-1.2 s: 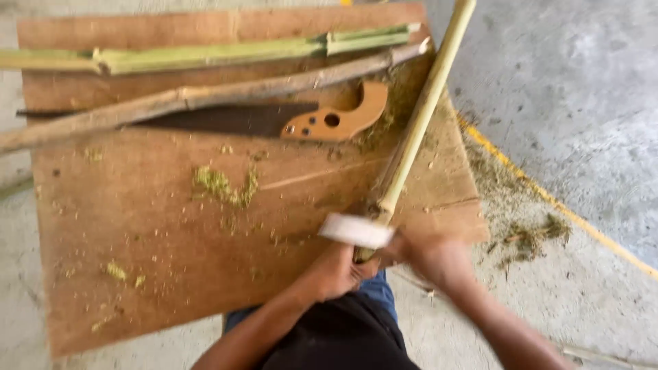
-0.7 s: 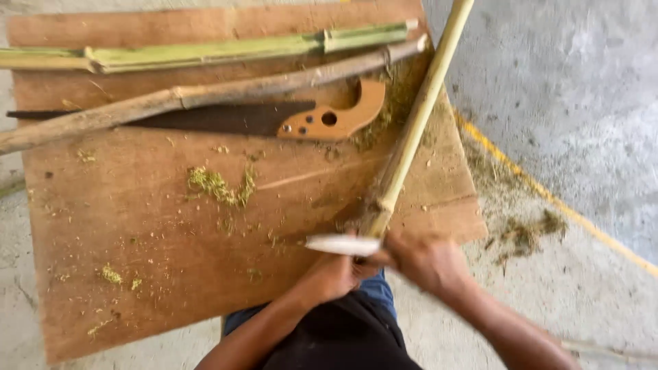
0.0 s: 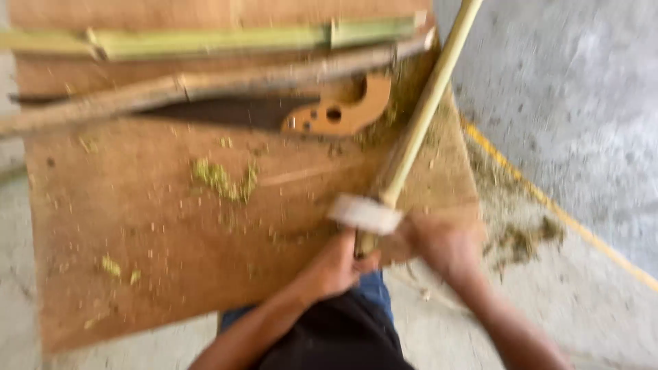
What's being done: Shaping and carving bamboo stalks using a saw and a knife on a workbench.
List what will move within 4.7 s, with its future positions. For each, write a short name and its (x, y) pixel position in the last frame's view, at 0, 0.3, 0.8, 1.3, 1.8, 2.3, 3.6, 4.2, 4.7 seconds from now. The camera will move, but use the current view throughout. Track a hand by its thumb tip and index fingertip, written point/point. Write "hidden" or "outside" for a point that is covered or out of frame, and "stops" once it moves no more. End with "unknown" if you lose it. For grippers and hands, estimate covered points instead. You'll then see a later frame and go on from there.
pale scraped bamboo stalk: (422, 118) (423, 122) (426, 111) (422, 113) (426, 113) (358, 180) (293, 222) (296, 225) (235, 170)
dry brown bamboo stalk: (200, 85) (200, 85) (200, 85) (200, 85) (200, 85) (200, 85) (200, 85) (163, 103) (90, 49)
knife with yellow handle: (391, 222) (375, 248) (415, 181) (393, 203) (419, 205) (394, 195) (333, 133) (289, 96) (398, 104)
left hand: (383, 232)/(363, 222) (380, 235)/(365, 224) (377, 237)/(357, 228) (371, 236)/(351, 227) (358, 244)/(359, 234) (192, 319)/(192, 322) (231, 254)/(193, 228) (234, 251)/(195, 231) (191, 188)/(153, 165)
right hand: (393, 223)/(414, 230) (385, 240)/(407, 241) (421, 188)/(435, 204) (382, 212)/(406, 213) (401, 215)/(404, 229) (372, 203)/(366, 211) (335, 143)/(355, 138) (318, 89)/(302, 84) (382, 105)/(394, 105)

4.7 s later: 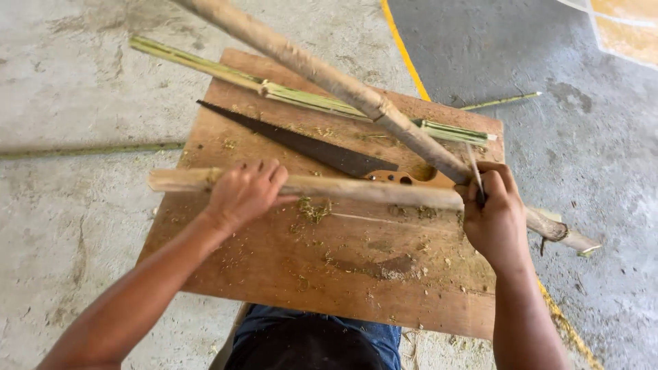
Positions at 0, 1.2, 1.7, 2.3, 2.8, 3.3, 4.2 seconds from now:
pale scraped bamboo stalk: (355, 190) (349, 111) stops
dry brown bamboo stalk: (382, 110) (336, 201) (335, 214) (324, 212) (298, 195) (298, 202) (323, 215)
knife with yellow handle: (478, 185) (425, 265) (425, 261) (420, 251) (391, 260) (395, 262) (411, 262)
left hand: (297, 194)/(276, 170) (261, 111)/(254, 74) (193, 169)/(182, 128) (247, 218)/(253, 192) (243, 190)/(232, 177) (249, 205)/(228, 185) (269, 230)/(250, 204)
right hand: (466, 182)/(475, 185) (426, 266)/(427, 257) (427, 260)/(427, 253) (437, 250)/(435, 242) (392, 264)/(402, 251) (405, 276)/(419, 261) (448, 192)/(431, 172)

